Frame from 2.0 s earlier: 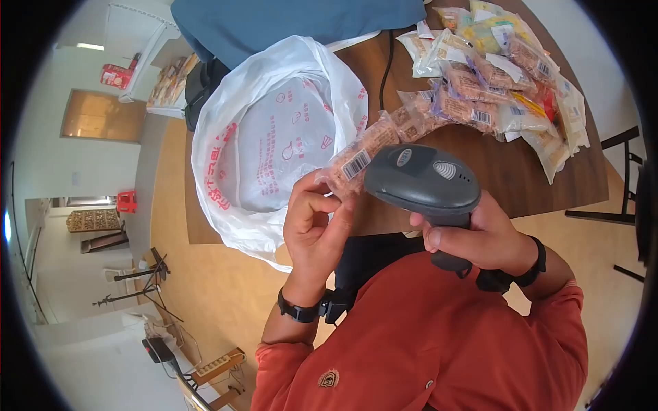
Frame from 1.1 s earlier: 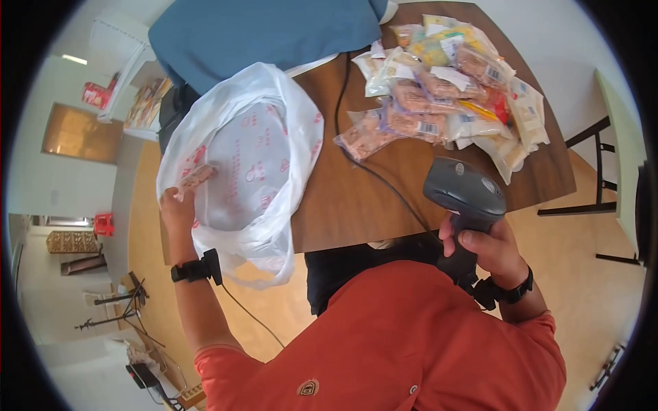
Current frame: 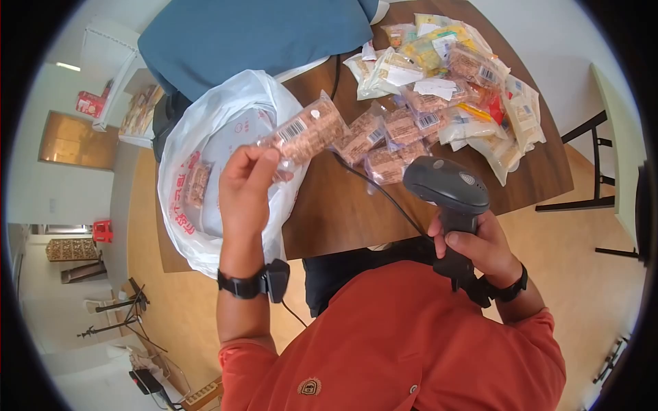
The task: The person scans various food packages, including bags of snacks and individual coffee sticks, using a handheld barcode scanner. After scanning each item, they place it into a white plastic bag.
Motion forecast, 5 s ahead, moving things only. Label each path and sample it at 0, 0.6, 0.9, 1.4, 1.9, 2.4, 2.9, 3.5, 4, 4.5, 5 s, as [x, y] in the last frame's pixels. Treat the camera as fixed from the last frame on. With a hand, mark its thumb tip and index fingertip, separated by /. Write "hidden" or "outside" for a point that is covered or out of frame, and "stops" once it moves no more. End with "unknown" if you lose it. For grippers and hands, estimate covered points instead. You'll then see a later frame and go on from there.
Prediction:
dark gray handheld barcode scanner: [449, 193] [384, 204] [383, 202] [393, 203] [451, 183] [474, 192] [475, 202] [476, 237] [398, 227] [391, 219] [409, 215]
clear packet of brown snack: [306, 130] [322, 173] [323, 174] [279, 184] [213, 208] stops
clear and purple packet of brown snack: [396, 162] [396, 162] [396, 162] [396, 162] [396, 162] [396, 162] [409, 184] [364, 165] [321, 193] [318, 192] [234, 181]
left hand: [271, 153]/[273, 156] [299, 200]/[300, 193] [301, 200]/[302, 194] [237, 210]/[241, 208] [183, 221]/[186, 218] [358, 178]/[352, 164] [397, 206]/[380, 171] [352, 193]/[329, 163] [317, 215]/[291, 186] [319, 215]/[293, 185] [238, 197]/[220, 184]
right hand: [454, 235]/[437, 204] [393, 257]/[377, 227] [391, 256]/[375, 225] [398, 258]/[383, 237] [449, 228]/[435, 193] [467, 233]/[457, 202] [469, 242]/[458, 215] [470, 283]/[455, 245] [405, 270]/[392, 240] [398, 257]/[385, 239] [411, 259]/[400, 241]

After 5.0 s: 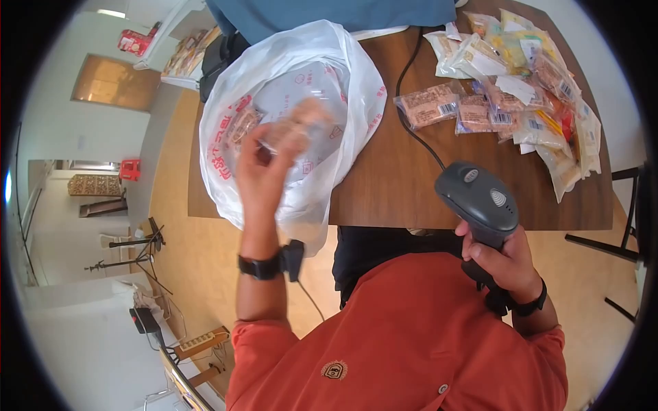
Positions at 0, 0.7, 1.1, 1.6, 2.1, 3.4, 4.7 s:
dark gray handheld barcode scanner: [479, 206] [510, 214] [509, 212] [527, 210] [510, 209] [499, 205] [473, 194]
clear and purple packet of brown snack: [298, 125] [322, 98] [337, 94] [256, 105] [238, 122] stops
clear packet of brown snack: [429, 106] [429, 106] [429, 106] [429, 106] [439, 101] [424, 119] [254, 163]
left hand: [295, 145]/[275, 128] [282, 103]/[270, 92] [331, 114]/[344, 83] [270, 113]/[258, 99] [434, 111]/[421, 82] [407, 153]/[393, 101] [248, 179]/[230, 157]
right hand: [471, 252]/[464, 231] [501, 258]/[495, 237] [502, 253]/[493, 227] [516, 251]/[510, 223] [502, 253]/[494, 229] [490, 253]/[488, 223] [468, 239]/[460, 219]

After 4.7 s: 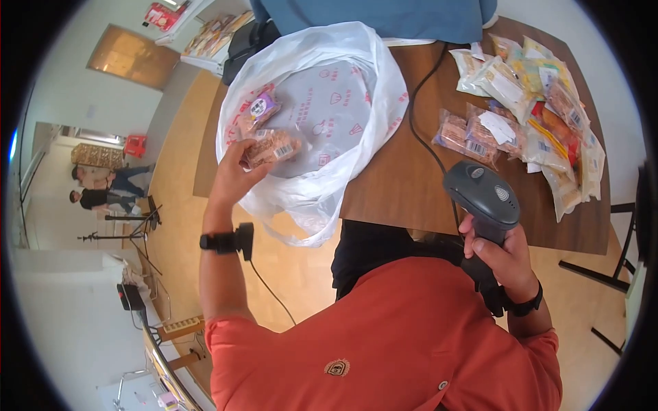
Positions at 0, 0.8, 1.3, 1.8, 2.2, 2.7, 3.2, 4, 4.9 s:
dark gray handheld barcode scanner: [483, 200] [527, 222] [532, 211] [480, 194] [470, 194] [476, 192] [514, 208] [528, 204] [491, 197]
clear packet of brown snack: [272, 148] [262, 159] stops
brown snack packet with white label: [496, 129] [496, 129] [469, 123] [417, 142] [393, 139] [258, 124] stops
clear packet of brown snack: [464, 139] [464, 139] [464, 139] [464, 139] [464, 139] [464, 139] [476, 143] [462, 125] [436, 142]
left hand: [265, 163]/[249, 139] [476, 146]/[477, 96] [452, 141]/[451, 99] [397, 168]/[386, 124] [376, 162]/[359, 124] [246, 137]/[234, 122] [467, 161]/[469, 124] [442, 147]/[452, 108] [407, 167]/[419, 124]
right hand: [475, 242]/[469, 222] [513, 259]/[508, 240] [516, 252]/[516, 225] [470, 242]/[466, 218] [461, 242]/[456, 221] [470, 235]/[463, 213] [498, 246]/[495, 223] [512, 247]/[513, 223] [478, 242]/[477, 221]

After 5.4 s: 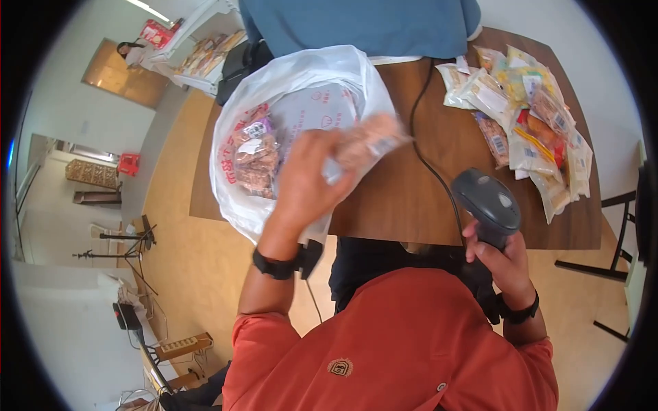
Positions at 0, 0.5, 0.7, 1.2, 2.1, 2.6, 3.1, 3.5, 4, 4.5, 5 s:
dark gray handheld barcode scanner: [487, 207] [491, 208] [501, 210] [532, 230] [543, 236] [541, 230] [475, 211] [462, 212] [458, 213] [467, 211] [489, 212]
clear packet of brown snack: [368, 142] [254, 137] [269, 120] hidden hidden hidden hidden hidden hidden hidden hidden
clear packet of brown snack: [550, 111] [550, 111] [550, 111] [550, 111] [555, 117] [535, 129] [423, 164] [410, 170] [387, 172] [252, 140] [279, 131]
left hand: [347, 170]/[341, 132] [240, 151]/[229, 131] [271, 122]/[264, 106] [462, 75]/[454, 67] [535, 118]/[543, 89] [505, 140]/[522, 97] [402, 194]/[394, 146] [395, 200]/[383, 153] [378, 203]/[361, 156] [249, 166]/[235, 147] [273, 135]/[274, 113]
right hand: [477, 247]/[472, 227] [484, 245]/[479, 228] [490, 249]/[488, 231] [514, 269]/[516, 249] [528, 271]/[531, 248] [526, 268]/[526, 248] [469, 253]/[464, 231] [455, 253]/[451, 232] [452, 255]/[444, 236] [459, 252]/[455, 234] [479, 254]/[477, 228]

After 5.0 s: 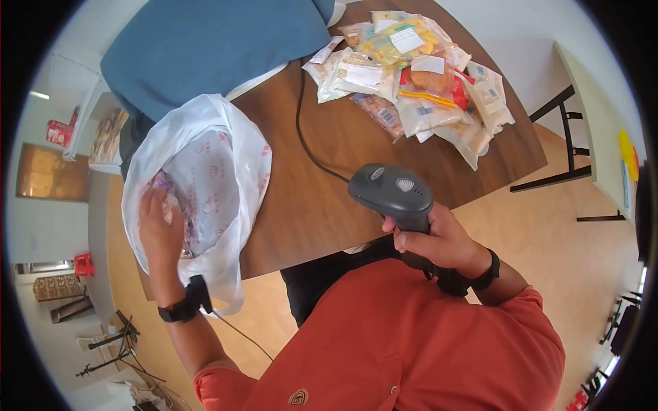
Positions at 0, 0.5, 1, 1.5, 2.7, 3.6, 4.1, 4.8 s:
dark gray handheld barcode scanner: [394, 195] [449, 202] [430, 188] [394, 182] [395, 179] [464, 193] [461, 190] [466, 191]
cream snack packet with white label: [361, 75] [365, 74] [321, 127] [316, 166] [168, 177] [175, 170] stops
cream snack packet: [326, 77] [326, 77] [326, 77] [326, 77] [326, 77] [326, 77] [326, 77] [340, 82]
white and pink coffee stick: [326, 50] [326, 50] [326, 50] [326, 50] [326, 50] [329, 47] [313, 60] [299, 69]
left hand: [171, 208]/[162, 187] [351, 80]/[338, 87] [290, 137]/[288, 138] [302, 212]/[292, 208] [150, 196]/[152, 194] [330, 64]/[313, 60] [302, 79]/[292, 70] [356, 84]/[335, 57]
right hand: [401, 242]/[388, 217] [444, 246]/[438, 230] [433, 233]/[423, 211] [400, 235]/[389, 209] [401, 225]/[383, 198] [460, 240]/[452, 219] [460, 233]/[450, 214] [463, 235]/[454, 215]

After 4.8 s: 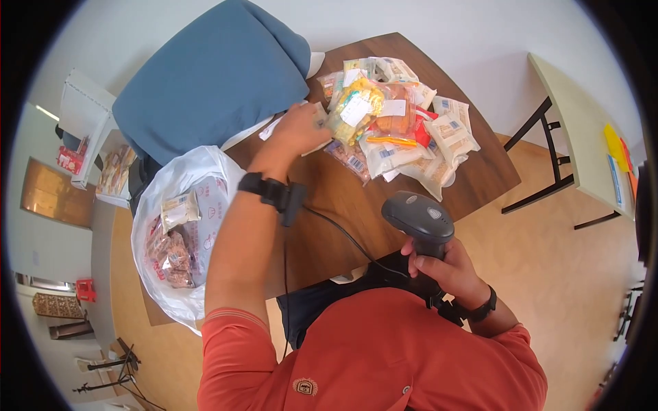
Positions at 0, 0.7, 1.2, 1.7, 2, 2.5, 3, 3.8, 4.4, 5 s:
dark gray handheld barcode scanner: [419, 221] [415, 223] [405, 230] [366, 213] [342, 222] [337, 220] [345, 221] [406, 227] [403, 222] [388, 225]
cream snack packet: [318, 132] [316, 168] [318, 177] [297, 187] [289, 207] [289, 208] [223, 216] [205, 225] stops
clear packet of brown snack: [350, 159] [350, 159] [350, 159] [350, 159] [350, 159] [350, 159] [350, 159] [351, 161] [340, 195] [332, 197]
left hand: [328, 135]/[310, 111] [305, 189]/[304, 174] [293, 189]/[304, 156] [283, 217]/[270, 185] [278, 237]/[262, 204] [280, 237]/[262, 206] [219, 246]/[198, 223] [329, 165]/[322, 154] [312, 221]/[300, 211] [322, 217]/[312, 186]
right hand: [419, 260]/[410, 243] [415, 261]/[406, 243] [405, 268]/[397, 250] [371, 258]/[361, 235] [348, 263]/[339, 242] [345, 263]/[336, 244] [351, 259]/[339, 243] [405, 265]/[396, 246] [405, 258]/[396, 237] [389, 263]/[382, 244]

